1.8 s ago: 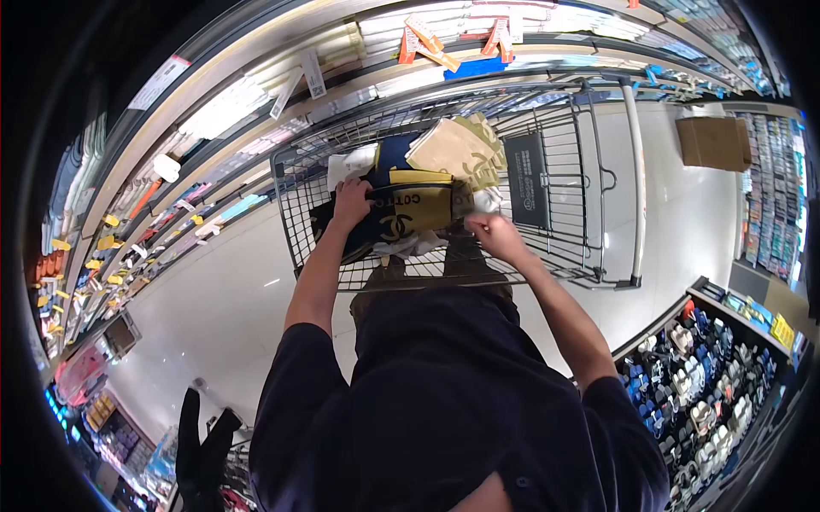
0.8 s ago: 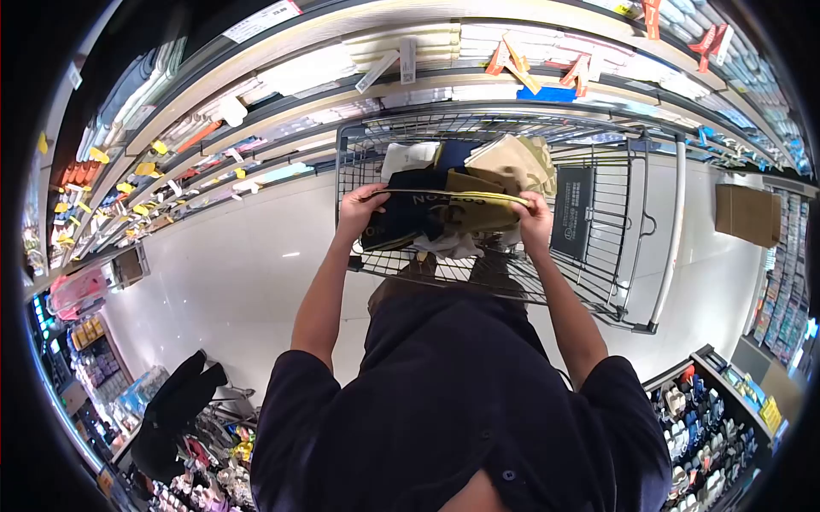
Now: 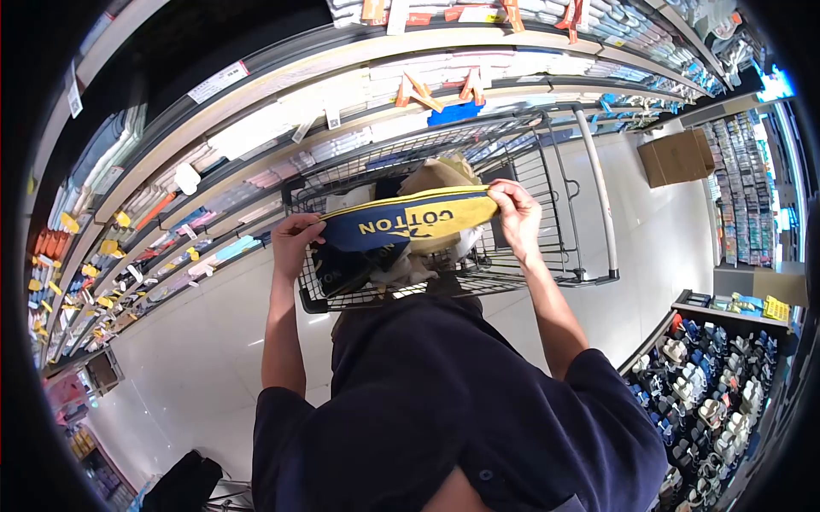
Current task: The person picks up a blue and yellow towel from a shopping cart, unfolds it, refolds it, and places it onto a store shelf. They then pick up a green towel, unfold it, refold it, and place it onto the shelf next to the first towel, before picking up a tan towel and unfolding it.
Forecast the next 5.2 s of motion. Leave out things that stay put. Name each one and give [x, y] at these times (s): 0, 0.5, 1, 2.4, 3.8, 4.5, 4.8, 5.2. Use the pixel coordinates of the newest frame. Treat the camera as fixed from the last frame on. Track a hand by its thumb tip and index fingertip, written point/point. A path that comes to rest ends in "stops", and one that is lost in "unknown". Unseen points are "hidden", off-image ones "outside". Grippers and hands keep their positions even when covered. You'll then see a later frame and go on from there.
blue and yellow COTTON towel: [406, 218] [412, 219] [404, 197] [383, 242] [403, 197] [359, 205] [368, 210] [348, 186]
left hand: [319, 225]/[316, 216] [312, 213]/[311, 209] [301, 183]/[298, 177] [340, 221]/[336, 221] [334, 200]/[322, 195] [366, 191]/[360, 168] [344, 218]/[349, 187] [341, 187]/[362, 161]
right hand: [493, 193]/[492, 191] [516, 203]/[515, 201] [510, 164]/[505, 160] [431, 212]/[431, 209] [486, 158]/[491, 152] [342, 274]/[339, 253] [312, 165]/[318, 149] [351, 176]/[358, 145]

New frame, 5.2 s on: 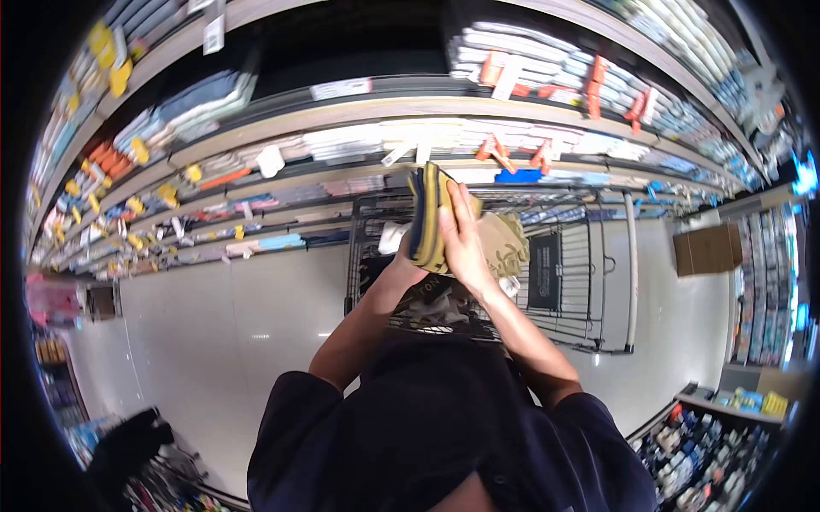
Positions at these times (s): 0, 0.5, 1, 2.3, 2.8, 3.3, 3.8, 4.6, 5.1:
blue and yellow COTTON towel: [433, 218] [493, 216] [491, 238] [320, 76] [322, 77] [323, 78] [282, 79] stops
wire shopping cart: [493, 265] [493, 265] [493, 265] [493, 265] [493, 265] [493, 265] [493, 265] [477, 266] [469, 265]
left hand: [429, 217]/[447, 200] [537, 249]/[540, 211] [466, 218]/[418, 181] [298, 59]/[298, 49] [311, 52]/[304, 62] [329, 51]/[314, 62] [310, 170]/[317, 153] [333, 273]/[329, 274] [329, 282]/[327, 281]
right hand: [444, 211]/[451, 186] [544, 212]/[511, 193] [544, 225]/[500, 210] [340, 31]/[353, 31] [328, 53]/[344, 62] [354, 92]/[351, 82] [572, 310]/[586, 300] [606, 297]/[610, 306] [610, 298]/[614, 304]

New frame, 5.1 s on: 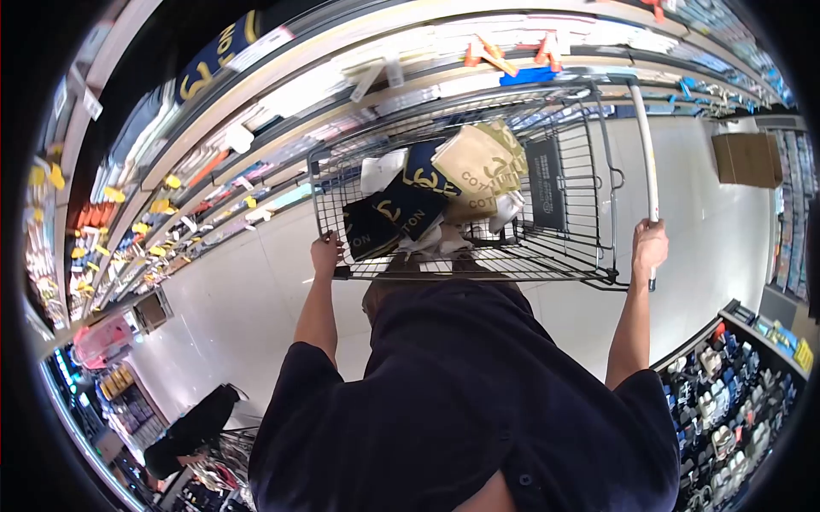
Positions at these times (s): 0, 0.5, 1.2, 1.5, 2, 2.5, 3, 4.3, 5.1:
blue and yellow COTTON towel: [406, 210] [406, 210] [406, 210] [406, 210] [406, 210] [406, 210] [406, 210] [369, 204] [370, 204]
wire shopping cart: [484, 183] [482, 192] [481, 196] [478, 195] [476, 194] [478, 190] [477, 194] [461, 189] [461, 189]
left hand: [335, 233]/[335, 231] [366, 281]/[367, 275] [401, 314]/[407, 321] [407, 318]/[411, 319] [408, 306]/[411, 306] [385, 332]/[383, 323] [385, 343]/[382, 333] [337, 222]/[343, 196] [352, 208]/[345, 172]
right hand: [646, 218]/[651, 225] [628, 220]/[665, 212] [626, 226]/[664, 215] [628, 226]/[662, 213] [629, 225]/[659, 214] [631, 219]/[660, 210] [629, 215]/[658, 208] [567, 186]/[588, 160] [353, 213]/[379, 175]

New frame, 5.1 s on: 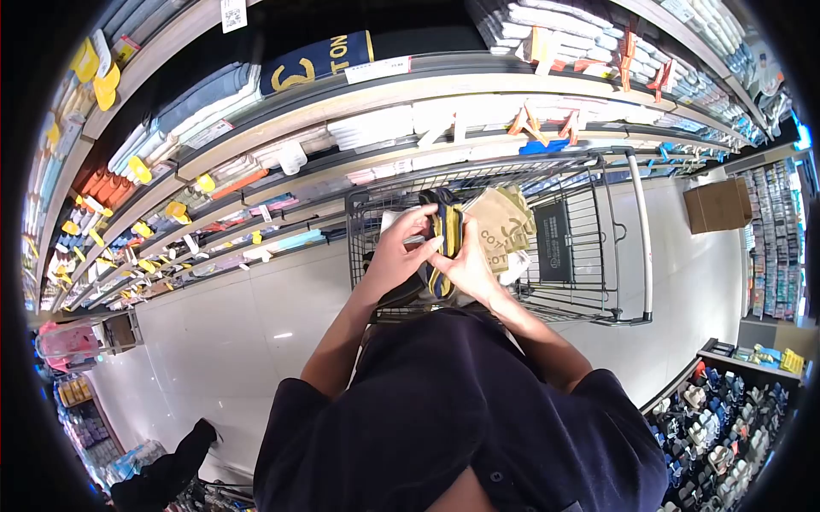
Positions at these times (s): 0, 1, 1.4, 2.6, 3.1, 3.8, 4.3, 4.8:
blue and yellow COTTON towel: [439, 243] [429, 261] [422, 261] hidden [460, 269] [450, 274] [457, 268] [460, 267]
left hand: [438, 241]/[436, 207] [438, 260]/[434, 249] [368, 215]/[364, 204] unknown
right hand: [431, 248]/[456, 216] [434, 276]/[435, 226] [468, 271]/[464, 262] unknown

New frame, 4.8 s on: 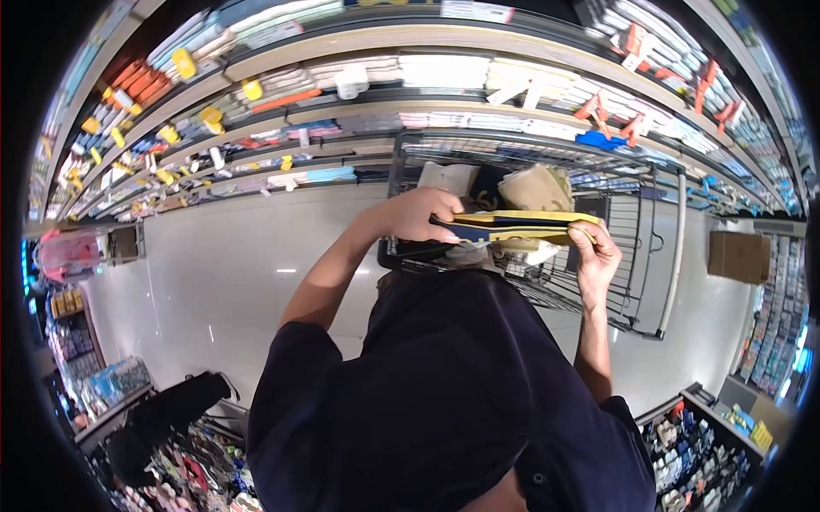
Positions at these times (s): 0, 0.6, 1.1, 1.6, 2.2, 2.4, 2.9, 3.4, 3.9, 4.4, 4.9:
blue and yellow COTTON towel: [512, 229] [518, 236] [516, 220] [521, 217] [540, 180] [535, 185] [483, 227] [479, 217] [481, 218] [481, 219] [515, 178]
left hand: [453, 241]/[446, 229] [457, 237]/[453, 227] [437, 206]/[435, 200] [424, 183]/[425, 180] [448, 132]/[450, 118] [435, 192]/[439, 184] [422, 251]/[424, 246] [445, 183]/[441, 179] [446, 190]/[443, 188] [445, 192]/[442, 190] [437, 174]/[441, 163]
right hand: [572, 232]/[573, 226] [578, 235]/[581, 229] [592, 234]/[596, 228] [601, 232]/[603, 228] [626, 198]/[634, 182] [598, 250]/[604, 239] [537, 277]/[535, 272] [526, 215]/[531, 215] [528, 218]/[531, 217] [532, 220]/[535, 218] [570, 219]/[574, 211]

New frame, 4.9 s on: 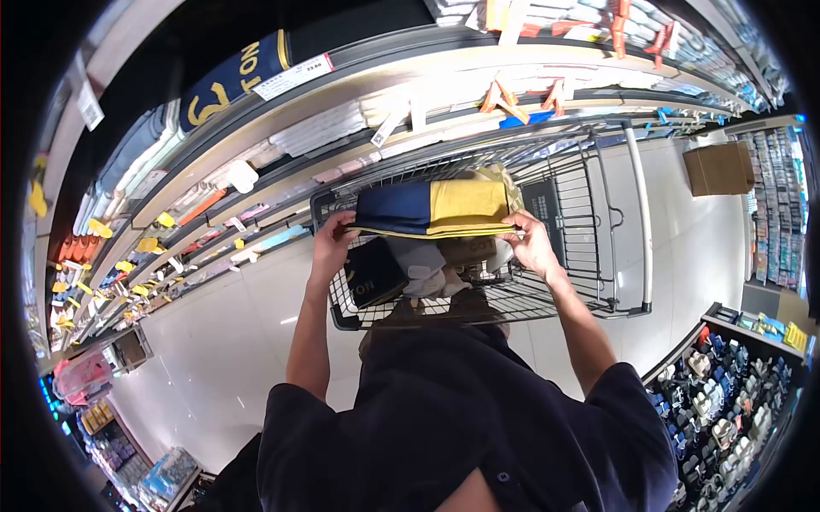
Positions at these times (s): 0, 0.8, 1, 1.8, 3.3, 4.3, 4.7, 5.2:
blue and yellow COTTON towel: [430, 210] [367, 210] [387, 243] [382, 209] [324, 172] [266, 59] [252, 52] [240, 66]
left hand: [354, 232]/[354, 220] [333, 231]/[339, 207] [329, 254]/[334, 227] [323, 226]/[358, 194] [233, 212]/[186, 180] [216, 49]/[214, 28] [212, 43]/[210, 66] [341, 263]/[315, 242]
right hand: [503, 232]/[505, 222] [353, 285]/[324, 271] [364, 338]/[341, 331] [363, 217]/[371, 182] [352, 148]/[310, 174] [234, 23]/[245, 10] [254, 33]/[269, 31] [517, 268]/[518, 264]

